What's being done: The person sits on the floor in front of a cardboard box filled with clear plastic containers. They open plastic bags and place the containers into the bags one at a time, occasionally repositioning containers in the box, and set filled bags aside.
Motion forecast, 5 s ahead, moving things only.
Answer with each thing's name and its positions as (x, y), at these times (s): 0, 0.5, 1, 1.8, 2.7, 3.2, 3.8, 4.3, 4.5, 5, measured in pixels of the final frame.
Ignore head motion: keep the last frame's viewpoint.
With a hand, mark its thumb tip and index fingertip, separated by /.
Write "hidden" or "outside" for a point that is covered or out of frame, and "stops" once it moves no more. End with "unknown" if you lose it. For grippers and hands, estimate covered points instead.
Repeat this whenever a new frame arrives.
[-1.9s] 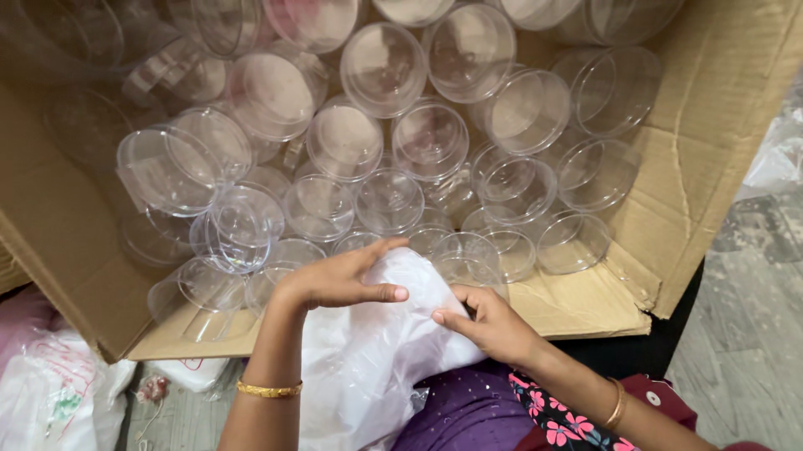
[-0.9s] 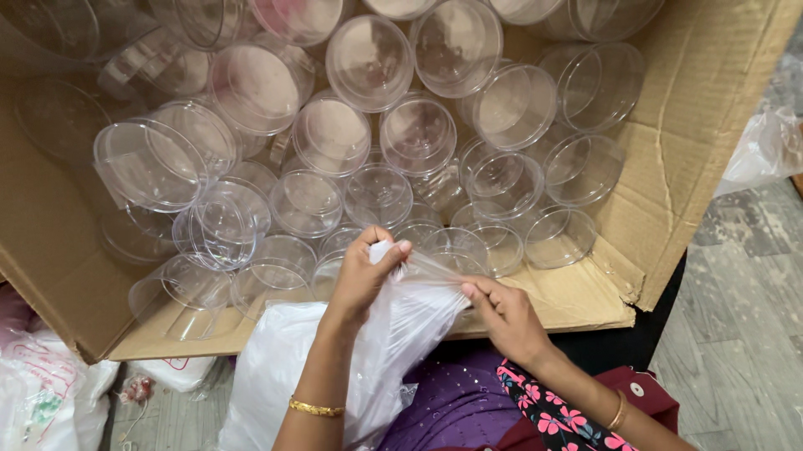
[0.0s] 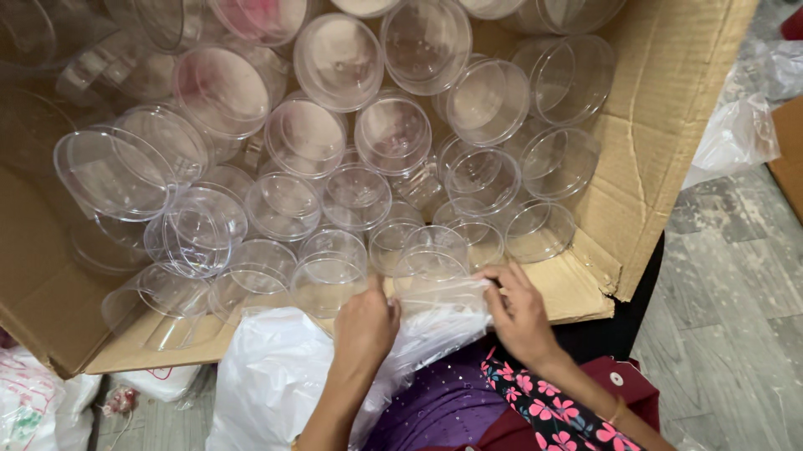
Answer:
bundle of white plastic bags: (389, 357) (390, 379) (382, 378) (359, 365) (411, 332) (413, 330) (417, 328) (421, 327) (424, 321) (424, 320)
clear plastic container: (435, 257) (440, 301) (445, 323) (446, 359) (771, 92) hidden hidden hidden hidden hidden
thin translucent plastic bag: (437, 319) (440, 348) (444, 342) (444, 359) (768, 89) (758, 75) hidden hidden hidden hidden
left hand: (395, 299)/(380, 287) (388, 308)/(387, 307) (401, 310)/(403, 313) (428, 272)/(423, 268) (418, 255)/(433, 260) (417, 253)/(431, 259) (416, 253)/(429, 258) (420, 251)/(432, 257) (420, 248)/(432, 253) (417, 248)/(422, 263)
right hand: (489, 290)/(480, 280) (504, 315)/(479, 276) (482, 290)/(480, 293) (487, 275)/(440, 288) (793, 58)/(773, 50) (788, 48)/(732, 65) (592, 119)/(592, 124) (715, 136)/(707, 126) (469, 242)/(458, 227) (440, 265)/(425, 261)

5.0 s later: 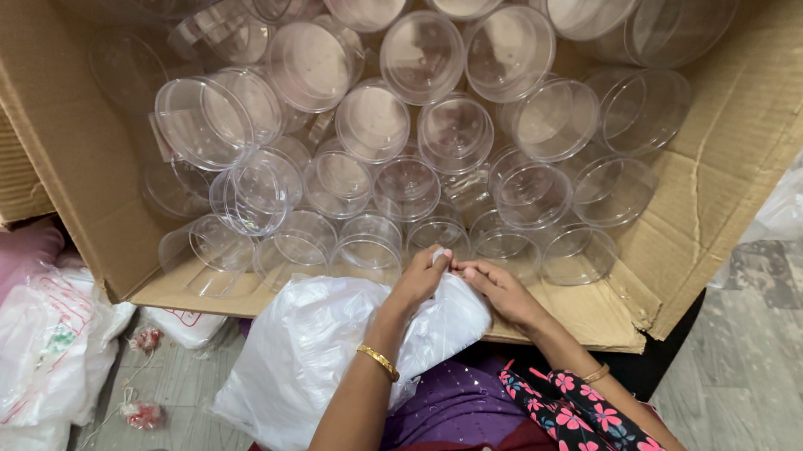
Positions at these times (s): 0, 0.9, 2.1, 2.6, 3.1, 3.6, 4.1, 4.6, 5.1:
bundle of white plastic bags: (442, 323) (438, 325) (440, 310) (420, 323) (371, 285) (382, 295) (392, 304) (388, 303) (378, 281)
clear plastic container: (532, 195) (532, 195) (532, 195) (532, 195) (532, 195) (527, 223) (517, 246) (512, 255) (473, 338)
thin translucent plastic bag: hidden hidden (467, 273) (480, 293) (495, 296) (509, 298) (508, 283) (507, 284) (464, 332)
left hand: (449, 252)/(450, 267) (449, 250)/(453, 264) (462, 246)/(465, 245) (462, 240)/(471, 255) (479, 223)/(473, 213) (482, 226)/(478, 213) (486, 216)/(477, 228) (476, 225)/(468, 227) (508, 208)/(498, 205)
right hand: (468, 271)/(453, 266) (461, 284)/(454, 267) (487, 273)/(479, 267) (536, 258)/(523, 269) (557, 233)/(558, 227) (582, 255)/(574, 226) (568, 232)/(560, 230) (545, 230)/(542, 230) (521, 275)/(477, 279)

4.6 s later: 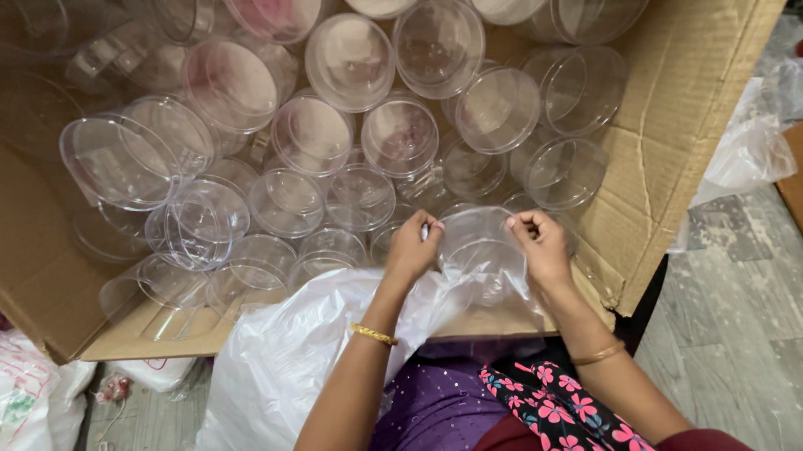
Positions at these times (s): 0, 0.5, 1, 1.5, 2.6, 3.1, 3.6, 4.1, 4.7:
bundle of white plastic bags: (364, 313) (347, 296) (403, 276) (406, 279) (404, 302) (356, 338) (334, 324) (342, 322) (333, 331)
clear plastic container: (481, 247) (447, 341) hidden hidden hidden hidden hidden hidden hidden
clear plastic container: (470, 238) (470, 238) (470, 238) (470, 238) (470, 238) (470, 238) (470, 238) (467, 242) (479, 284)
thin translucent plastic bag: (481, 276) (438, 335) (778, 114) (738, 128) hidden hidden hidden hidden hidden
thin translucent plastic bag: hidden hidden hidden hidden (455, 269) (455, 315) (457, 319) (462, 322) (464, 347)
left hand: (441, 221)/(434, 224) (467, 203)/(458, 200) (403, 181)/(421, 183) (391, 185)/(414, 190) (445, 239)/(446, 238) (437, 262)/(422, 263) (437, 254)/(433, 256) (430, 240)/(427, 216) (435, 276)/(451, 257)
right hand: (510, 217)/(507, 216) (485, 271)/(445, 279) (801, 91)/(747, 99) (698, 90)/(709, 91) (499, 239)/(489, 231) (541, 257)/(536, 262) (508, 250)/(512, 237) (514, 252)/(508, 234) (538, 299)/(518, 269)

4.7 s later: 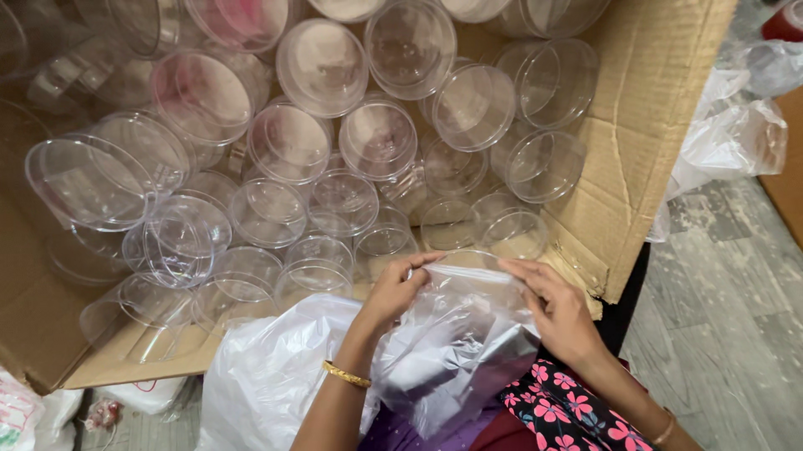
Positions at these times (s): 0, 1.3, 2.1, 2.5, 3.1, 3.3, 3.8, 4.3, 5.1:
bundle of white plastic bags: (326, 338) (353, 314) (421, 308) (416, 315) (344, 329) (329, 330) (352, 312) (347, 299) (364, 324)
clear plastic container: (467, 282) (551, 331) hidden hidden hidden hidden hidden hidden hidden
clear plastic container: (513, 234) (513, 234) (513, 234) (513, 234) (513, 234) (513, 234) (513, 234) (490, 233) (491, 289)
thin translucent plastic bag: (458, 345) (513, 350) hidden hidden hidden hidden hidden hidden hidden
thin translucent plastic bag: hidden hidden hidden (459, 274) (458, 327) (466, 327) (470, 294) (471, 280) (497, 245)
left hand: (425, 276)/(439, 255) (475, 245)/(474, 241) (447, 243)/(454, 245) (455, 244)/(446, 249) (435, 243)/(465, 240) (426, 239)/(448, 263) (437, 227)/(428, 220) (436, 227)/(432, 218) (435, 267)/(437, 256)
right hand: (528, 292)/(506, 264) (589, 325)/(564, 311) (571, 239)/(567, 221) (484, 267)/(477, 262) (519, 272)/(504, 279) (564, 255)/(547, 278) (518, 231)/(509, 217) (505, 219)/(500, 216) (499, 260)/(489, 260)

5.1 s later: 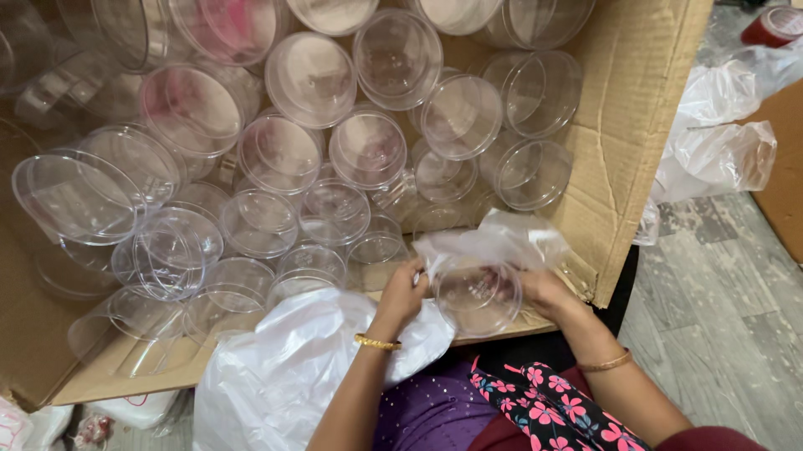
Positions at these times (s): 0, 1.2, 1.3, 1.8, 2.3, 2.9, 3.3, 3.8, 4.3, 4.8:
bundle of white plastic bags: (358, 332) (360, 340) (362, 340) (366, 336) (345, 333) (373, 324) (383, 322) (385, 321) (390, 312) (387, 320)
clear plastic container: (478, 297) (457, 290) (459, 289) (456, 295) (471, 305) (610, 300) (695, 146) hidden hidden hidden
thin translucent plastic bag: (489, 251) (429, 227) (435, 228) (447, 247) (461, 288) (616, 299) (705, 114) hidden hidden hidden
left hand: (428, 274)/(430, 263) (409, 278)/(409, 265) (409, 278)/(410, 262) (415, 279)/(415, 276) (430, 268)/(428, 256) (462, 256)/(455, 237) (428, 260)/(432, 243) (410, 228)/(419, 233) (419, 232)/(418, 224) (424, 249)/(423, 252)
right hand: (492, 266)/(482, 265) (498, 280)/(481, 249) (495, 281)/(482, 246) (475, 268)/(464, 269) (487, 250)/(476, 240) (681, 247)/(597, 229) (746, 124)/(707, 94) (610, 159)/(607, 150) (438, 244)/(434, 240) (456, 225)/(449, 225)

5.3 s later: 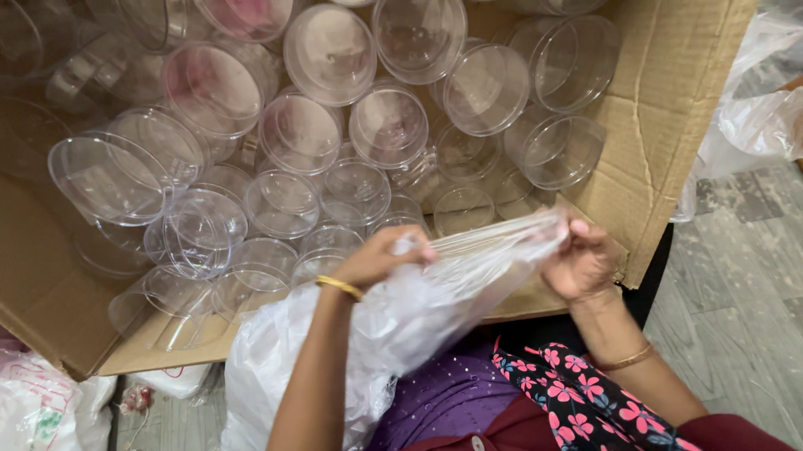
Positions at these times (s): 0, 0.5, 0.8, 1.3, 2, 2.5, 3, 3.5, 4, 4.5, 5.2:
bundle of white plastic bags: (383, 326) (386, 240) (349, 278) (349, 295) (359, 294) (346, 293) (340, 289) (365, 289) stops
clear plastic container: (561, 152) (561, 152) (517, 193) (473, 233) (485, 246) (478, 246) (452, 357) (785, 116) hidden hidden hidden
thin translucent plastic bag: (477, 269) (509, 250) (505, 262) (482, 279) (546, 273) (517, 251) (454, 339) (795, 100) hidden hidden hidden
left hand: (432, 254)/(422, 257) (502, 163)/(509, 139) (476, 214)/(465, 207) (443, 239)/(434, 219) (444, 242)/(446, 233) (435, 263)/(436, 248) (446, 236)/(443, 223) (458, 238)/(456, 229) (441, 235)/(440, 235) (441, 238)/(441, 235) (435, 235)/(435, 229)
right hand: (558, 225)/(556, 231) (576, 174)/(575, 166) (564, 218)/(552, 200) (523, 234)/(507, 213) (495, 218)/(483, 215) (504, 218)/(493, 214) (473, 281)/(444, 282) outside (553, 179)/(570, 153) (398, 172)/(413, 138) (414, 202)/(432, 141)

